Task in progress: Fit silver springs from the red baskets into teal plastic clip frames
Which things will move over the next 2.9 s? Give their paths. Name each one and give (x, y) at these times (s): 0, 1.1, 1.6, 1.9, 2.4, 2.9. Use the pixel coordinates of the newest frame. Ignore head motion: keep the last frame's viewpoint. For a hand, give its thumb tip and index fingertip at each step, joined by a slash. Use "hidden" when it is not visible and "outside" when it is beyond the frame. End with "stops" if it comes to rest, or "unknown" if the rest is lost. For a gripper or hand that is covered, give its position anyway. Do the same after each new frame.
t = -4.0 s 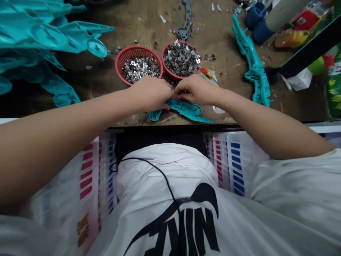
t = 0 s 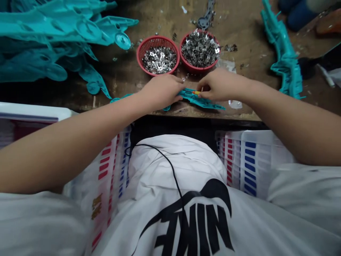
teal plastic clip frame: (173, 98) hidden (165, 98) (176, 95) (178, 95) (185, 97)
small orange-handled screwdriver: (197, 92) hidden hidden hidden (199, 80) (204, 82)

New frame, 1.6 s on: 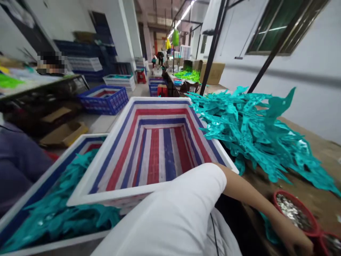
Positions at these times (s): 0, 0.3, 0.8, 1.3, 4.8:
teal plastic clip frame: (271, 231) (277, 244) (268, 240) (271, 250) outside
left hand: (285, 249)/(288, 253) outside outside outside unknown

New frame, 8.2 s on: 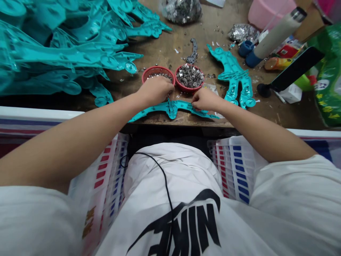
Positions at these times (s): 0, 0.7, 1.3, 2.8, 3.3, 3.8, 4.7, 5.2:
small orange-handled screwdriver: hidden hidden hidden hidden (192, 102) (192, 102) (190, 101) (201, 97)
right hand: (190, 107)/(191, 107) (175, 87)/(180, 90) (187, 108)/(185, 110) (204, 93)/(200, 96) (193, 107)/(187, 108) (191, 109)/(188, 108) (186, 99)/(183, 89) (195, 88)/(195, 89)

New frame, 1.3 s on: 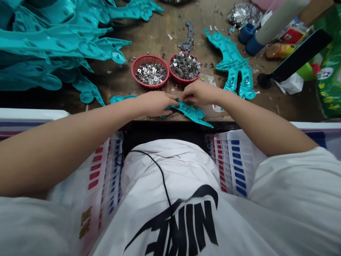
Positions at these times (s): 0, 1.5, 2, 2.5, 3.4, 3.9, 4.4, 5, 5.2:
teal plastic clip frame: hidden (169, 105) (168, 104) (170, 104) (168, 105) (167, 105) (173, 107) (175, 60) (239, 61)
small orange-handled screwdriver: hidden hidden (189, 96) (188, 95) (187, 94) (197, 90) (198, 88) stops
right hand: (183, 102)/(182, 104) (201, 85)/(197, 88) (189, 101)/(183, 102) (188, 103)/(184, 102) (181, 93)/(178, 81) (192, 80)/(192, 81) unknown

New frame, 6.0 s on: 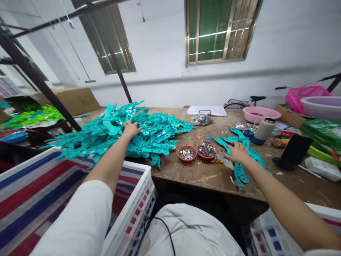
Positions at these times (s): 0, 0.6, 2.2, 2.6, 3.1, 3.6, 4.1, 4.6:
teal plastic clip frame: (236, 156) (236, 159) (230, 153) stops
teal plastic clip frame: hidden (152, 118) (195, 173) stops
left hand: (142, 127)/(138, 126) (152, 121)/(153, 113) unknown
right hand: (224, 155)/(225, 146) (220, 152)/(219, 145) (211, 149)/(208, 149) (209, 164)/(209, 163) (212, 173)/(211, 173) (214, 174)/(209, 173) stops

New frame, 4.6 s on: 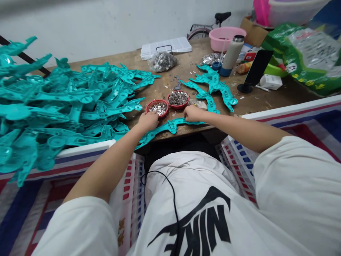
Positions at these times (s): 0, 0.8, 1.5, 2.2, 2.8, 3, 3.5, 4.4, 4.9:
left hand: (158, 122)/(158, 120) (158, 115)/(157, 116) (152, 108)/(155, 109) (174, 111)/(171, 111) (172, 117)/(173, 117) (173, 117)/(173, 118) (175, 129)/(177, 125) (174, 133)/(182, 126) (175, 133)/(182, 126)
right hand: (189, 119)/(185, 119) (186, 113)/(183, 113) (181, 118)/(183, 117) (172, 113)/(169, 111) (173, 116)/(177, 115) (172, 117)/(175, 115) (178, 115)/(178, 115) (190, 121)/(186, 125) (189, 122)/(186, 125)

